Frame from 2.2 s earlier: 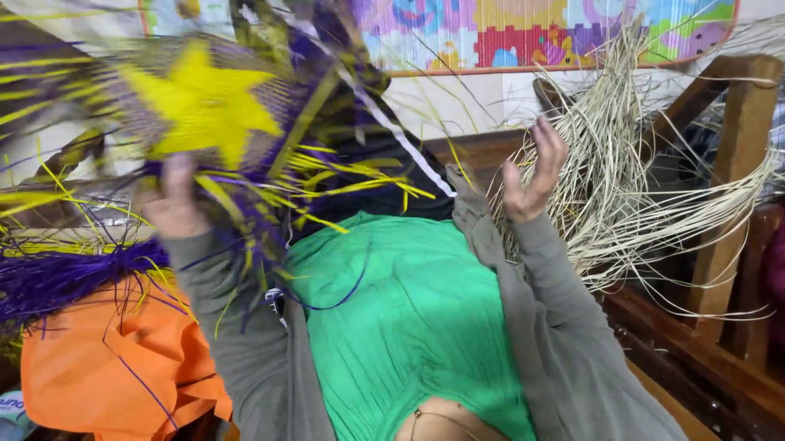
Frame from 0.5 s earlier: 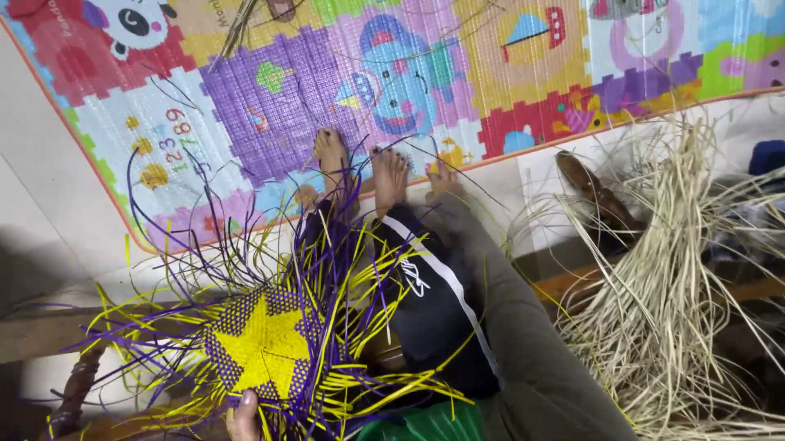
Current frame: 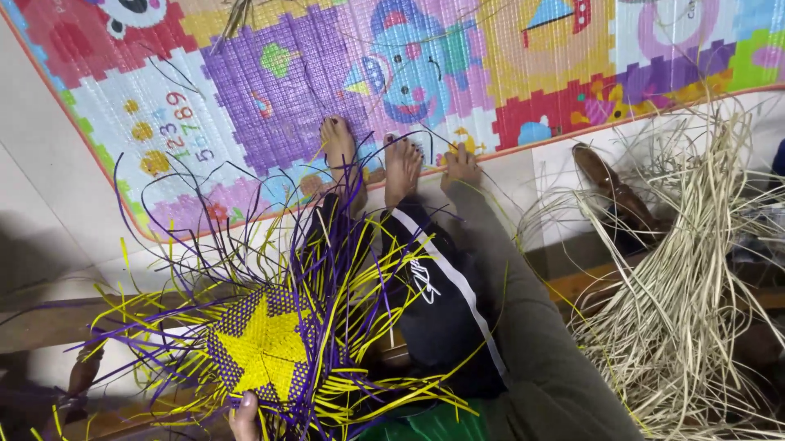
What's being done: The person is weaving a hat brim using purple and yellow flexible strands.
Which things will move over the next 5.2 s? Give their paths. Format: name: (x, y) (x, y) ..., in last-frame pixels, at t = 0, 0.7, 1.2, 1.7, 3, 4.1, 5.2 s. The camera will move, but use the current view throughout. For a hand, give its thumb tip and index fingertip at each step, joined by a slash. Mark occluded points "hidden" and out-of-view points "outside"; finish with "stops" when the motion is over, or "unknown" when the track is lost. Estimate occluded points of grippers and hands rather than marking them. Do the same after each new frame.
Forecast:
purple and yellow woven hat piece with star: (233, 387) outside outside outside outside hidden hidden
single purple strand: (472, 165) (262, 289) hidden hidden hidden hidden outside
right hand: (445, 177)/(449, 154) (289, 298)/(292, 273) unknown

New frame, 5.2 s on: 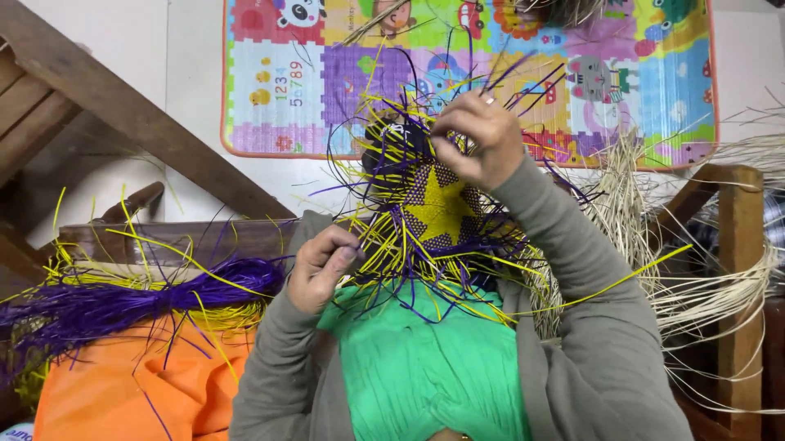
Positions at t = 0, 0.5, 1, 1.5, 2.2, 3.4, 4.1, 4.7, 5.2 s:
purple and yellow woven hat piece with star: (439, 208) (439, 208) (439, 208) (439, 208) (439, 208) (439, 208) (425, 188) (413, 186) (399, 190)
single purple strand: (399, 190) (379, 177) (358, 269) (424, 227) (429, 217) (421, 221) (403, 217) (371, 219) (359, 203)
left hand: (349, 247)/(360, 253) (282, 266)/(294, 270) (343, 261)/(351, 265) (410, 233)/(409, 228) (424, 232)/(420, 226) (357, 220)/(356, 214) (393, 201)/(392, 200) (358, 227)/(361, 219) (361, 225)/(362, 215)
right hand: (434, 137)/(436, 132) (476, 97)/(477, 97) (622, 92)/(617, 89) (417, 233)/(419, 230) (458, 198)/(404, 183) (453, 225)/(450, 226) (425, 231)/(419, 234) (409, 197)/(414, 196) (397, 205)/(402, 203)

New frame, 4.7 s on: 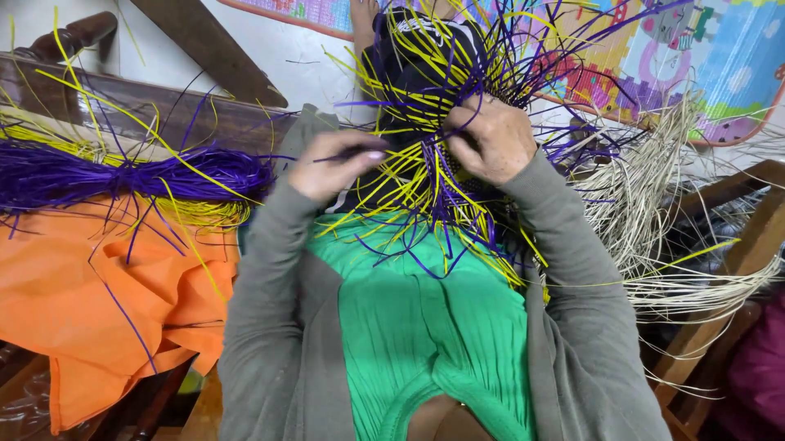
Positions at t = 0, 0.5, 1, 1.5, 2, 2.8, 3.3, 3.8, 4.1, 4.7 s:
purple and yellow woven hat piece with star: (472, 129) (442, 134) (432, 132) (430, 158) (422, 142) (432, 143) (418, 142) (420, 148) (427, 150) (448, 154)
single purple strand: (392, 149) (382, 126) (358, 121) hidden hidden hidden hidden hidden hidden hidden
left hand: (374, 156)/(378, 145) (382, 157)/(383, 144) (402, 144)/(396, 143) (399, 139)/(397, 144) (393, 134)/(395, 129) (390, 136)/(391, 135) (397, 132)/(395, 125) (399, 135)/(387, 148) (400, 130)/(398, 128) (403, 137)/(398, 140)
right hand: (447, 133)/(451, 132) (429, 140)/(435, 137) (414, 136)/(423, 138) (417, 135)/(420, 133) (413, 129)/(414, 122) (402, 126)/(400, 118) (415, 156)/(419, 155) (409, 200)/(397, 179) (416, 242)/(421, 245) outside

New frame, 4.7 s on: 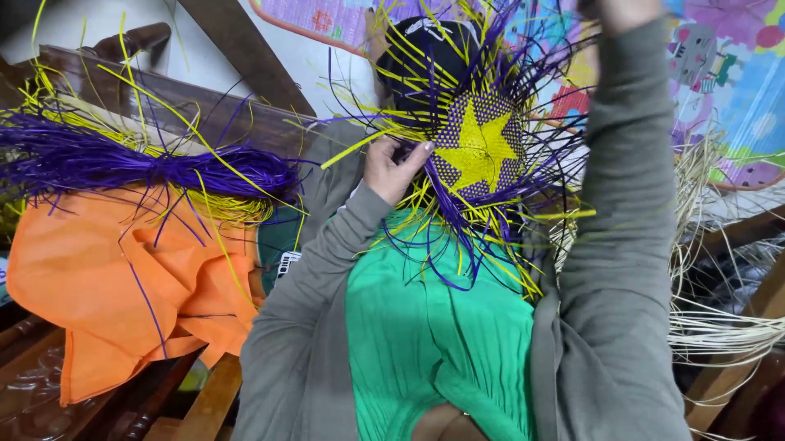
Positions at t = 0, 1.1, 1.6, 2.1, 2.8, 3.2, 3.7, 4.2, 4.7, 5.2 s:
purple and yellow woven hat piece with star: (478, 147) (473, 136) (473, 142) (477, 132) stops
left hand: (430, 146)/(424, 149) (421, 146)/(420, 145) (426, 142)/(422, 157) (430, 145)/(424, 163) (430, 141)/(430, 156) (439, 149)/(430, 163) (435, 149)/(434, 157) stops
right hand: (539, 8)/outside (424, 157)/(417, 154) (457, 205)/(455, 202) (446, 152)/(447, 145) (442, 154)/(445, 143) (443, 154)/(447, 145) (444, 160)/(447, 148) stops

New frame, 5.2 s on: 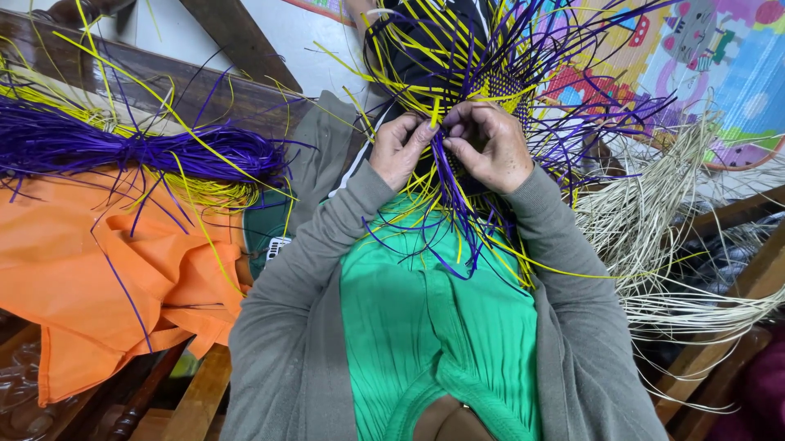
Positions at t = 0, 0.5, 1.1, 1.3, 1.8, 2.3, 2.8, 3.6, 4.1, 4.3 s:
left hand: (435, 127)/(435, 140) (431, 119)/(432, 136) (428, 121)/(430, 128) (427, 121)/(430, 126) (425, 141)/(429, 137) (441, 130)/(439, 125) (433, 132)/(429, 130) stops
right hand: (446, 142)/(450, 123) (445, 139)/(446, 131) (444, 140)/(446, 125) (445, 142)/(444, 128) (442, 141)/(437, 124) (444, 139)/(448, 125) (443, 140)/(440, 126) (444, 139)/(447, 137) (438, 149)/(440, 147) (432, 171)/(439, 164)

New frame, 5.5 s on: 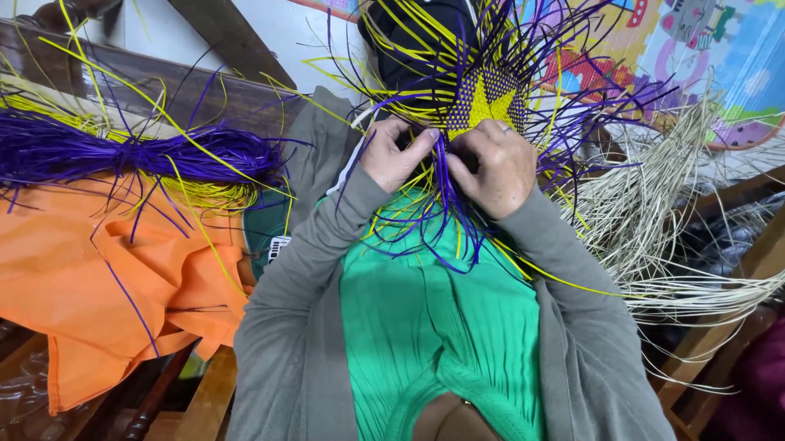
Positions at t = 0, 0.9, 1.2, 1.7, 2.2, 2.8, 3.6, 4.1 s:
left hand: (440, 132)/(435, 133) (435, 138)/(436, 128) (437, 135)/(434, 133) (435, 132)/(436, 131) (437, 132)/(433, 131) (440, 133)/(434, 130) (445, 141)/(439, 139) (427, 141)/(425, 145)
right hand: (447, 155)/(458, 149) (447, 98)/(448, 92) (442, 100)/(447, 92) (460, 149)/(467, 132) (451, 170)/(448, 160) (507, 228)/(510, 229) (466, 132)/(466, 124) (445, 141)/(456, 134)

